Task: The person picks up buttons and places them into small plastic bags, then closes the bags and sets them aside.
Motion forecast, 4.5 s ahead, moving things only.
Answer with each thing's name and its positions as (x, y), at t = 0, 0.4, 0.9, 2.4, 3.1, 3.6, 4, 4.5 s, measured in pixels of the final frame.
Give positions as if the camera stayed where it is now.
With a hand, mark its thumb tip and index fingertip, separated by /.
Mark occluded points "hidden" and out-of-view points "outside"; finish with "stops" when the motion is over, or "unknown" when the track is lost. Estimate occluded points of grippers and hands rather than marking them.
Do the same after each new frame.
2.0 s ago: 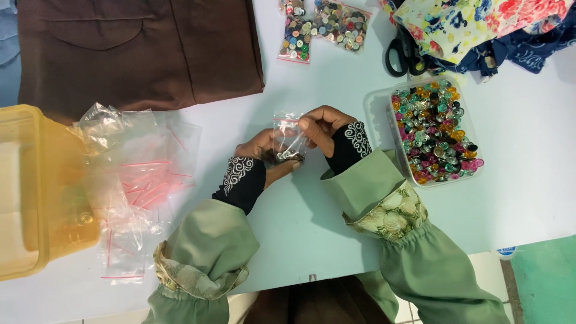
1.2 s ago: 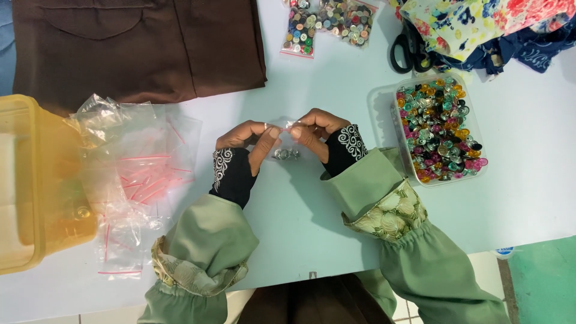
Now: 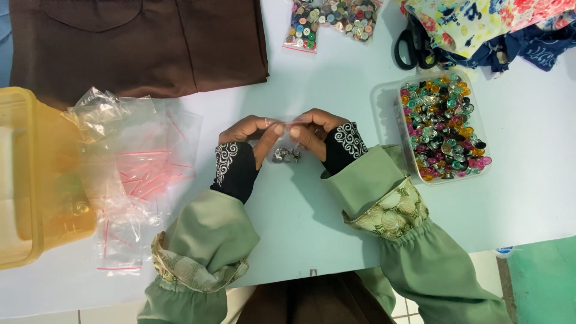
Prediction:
small zip bag of silver buttons: (286, 142) (287, 143) (300, 114) (229, 160) (47, 246) (47, 246) hidden hidden
left hand: (281, 130)/(278, 126) (268, 122)/(282, 125) (306, 148)/(287, 104) (190, 185)/(190, 178) (70, 215)/outside (10, 228)/outside outside (300, 229)/(296, 203)
right hand: (292, 130)/(294, 131) (296, 125)/(295, 131) (309, 110)/(307, 107) (249, 147)/(249, 130) (13, 236)/outside (145, 269)/(126, 262) (160, 233)/(142, 228) (337, 202)/(329, 167)

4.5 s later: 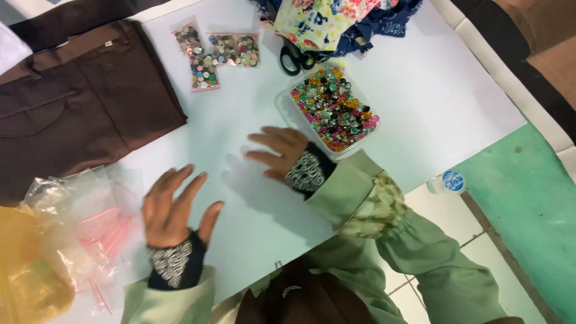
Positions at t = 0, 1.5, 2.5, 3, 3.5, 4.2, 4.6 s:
bunch of clear silver buttons: hidden hidden hidden (337, 99) (337, 112) (282, 147) (254, 161)
left hand: (223, 198)/(206, 174) (314, 85)/(323, 75) (338, 92)/(321, 88) (339, 100)/(326, 99) (296, 98)/(303, 101) (239, 134)/(237, 125) (184, 173)/(193, 158)
right hand: (264, 179)/(246, 155) (331, 107)/(333, 98) (348, 100)/(342, 92) (352, 92)/(344, 88) (341, 102)/(334, 101) (278, 141)/(271, 140) (207, 182)/(196, 182)

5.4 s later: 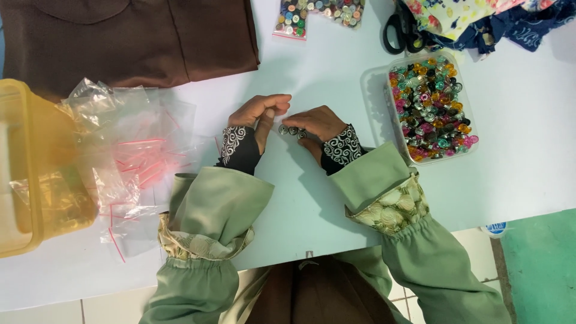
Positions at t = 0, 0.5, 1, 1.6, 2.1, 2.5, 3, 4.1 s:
bunch of clear silver buttons: (292, 131) (320, 118) (320, 118) (320, 118) (320, 118) (320, 118) (320, 118) (290, 140)
left hand: (273, 110)/(289, 101) (300, 100)/(305, 80) (480, 84)/(489, 70) (481, 69)/(463, 66) (544, 80)/(524, 65) (497, 80)/(511, 70) (475, 108)/(484, 78) (269, 126)/(280, 116)
right hand: (295, 137)/(284, 123) (409, 101)/(408, 86) (471, 97)/(463, 88) outside/(563, 79) (561, 89)/(551, 71) (549, 93)/(542, 75) (529, 99)/(521, 80) (308, 122)/(301, 116)

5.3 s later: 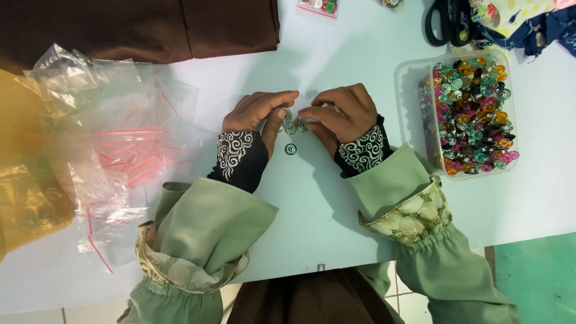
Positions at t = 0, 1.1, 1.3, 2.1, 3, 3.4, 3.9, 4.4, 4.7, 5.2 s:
bunch of clear silver buttons: (295, 126) (302, 123) (302, 123) (299, 124) (286, 133) (298, 129) (312, 123) (304, 124) (298, 131) (302, 138)
left hand: (280, 107)/(294, 95) (280, 108)/(292, 93) (280, 107)/(292, 94) (281, 109)/(293, 95) (273, 105)/(288, 90) (275, 105)/(287, 91) (307, 140)/(298, 104) (297, 132)/(294, 111) (302, 148)/(289, 110) (285, 250)/(254, 233)
right hand: (305, 118)/(301, 113) (329, 109)/(318, 101) (337, 112)/(327, 107) (317, 120)/(314, 119) (298, 124)/(297, 123) (283, 144)/(280, 132) (338, 133)/(333, 92) (319, 129)/(310, 105) (304, 140)/(301, 106) (294, 150)/(287, 129)

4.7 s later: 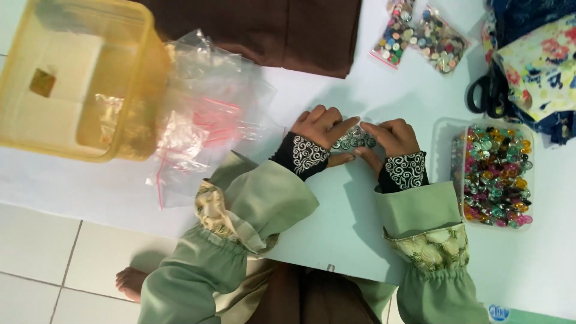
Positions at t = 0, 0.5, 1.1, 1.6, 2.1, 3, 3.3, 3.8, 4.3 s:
clear zip bag with red seal: (180, 187) (180, 187) (180, 187) (186, 195) (203, 190) (322, 121) (353, 107) (362, 129) (363, 138)
left hand: (353, 154)/(354, 120) (342, 205)/(338, 170) (190, 208)/(144, 186) (173, 206)/(148, 188) (187, 216)/(169, 188) (332, 153)/(323, 122) (357, 115)/(356, 109) (366, 129)/(361, 127) (372, 128)/(367, 131)
right hand: (355, 150)/(361, 122) (350, 150)/(354, 129) (215, 222)/(202, 193) (190, 214)/(181, 199) (205, 194)/(198, 195) (353, 130)/(340, 125) (379, 137)/(388, 114) (366, 151)/(377, 135) (374, 157)/(373, 150)

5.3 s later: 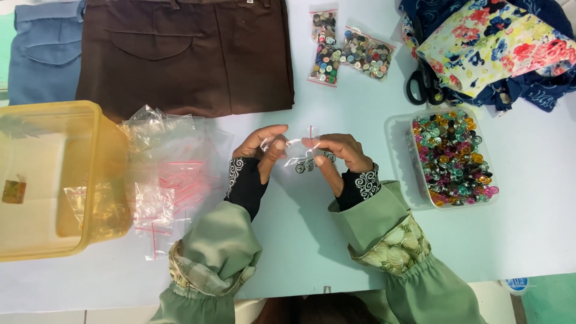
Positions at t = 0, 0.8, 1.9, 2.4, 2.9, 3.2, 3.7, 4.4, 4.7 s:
clear zip bag with red seal: (292, 150) (299, 154) (283, 145) (294, 148) (296, 151) (297, 151) (304, 155) (296, 152) (297, 153)
left hand: (285, 144)/(283, 128) (304, 156)/(306, 135) (297, 148)/(286, 123) (305, 153)/(295, 130) (304, 156)/(297, 134) (304, 156)/(297, 134) (311, 163)/(307, 139) (304, 157)/(298, 133) (305, 157)/(298, 135)
right hand: (313, 157)/(315, 148) (300, 167)/(295, 156) (331, 157)/(325, 142) (330, 160)/(326, 153) (328, 158)/(327, 154) (328, 158)/(328, 157) (327, 152)/(328, 148) (318, 169)/(316, 158) (320, 164)/(319, 160)

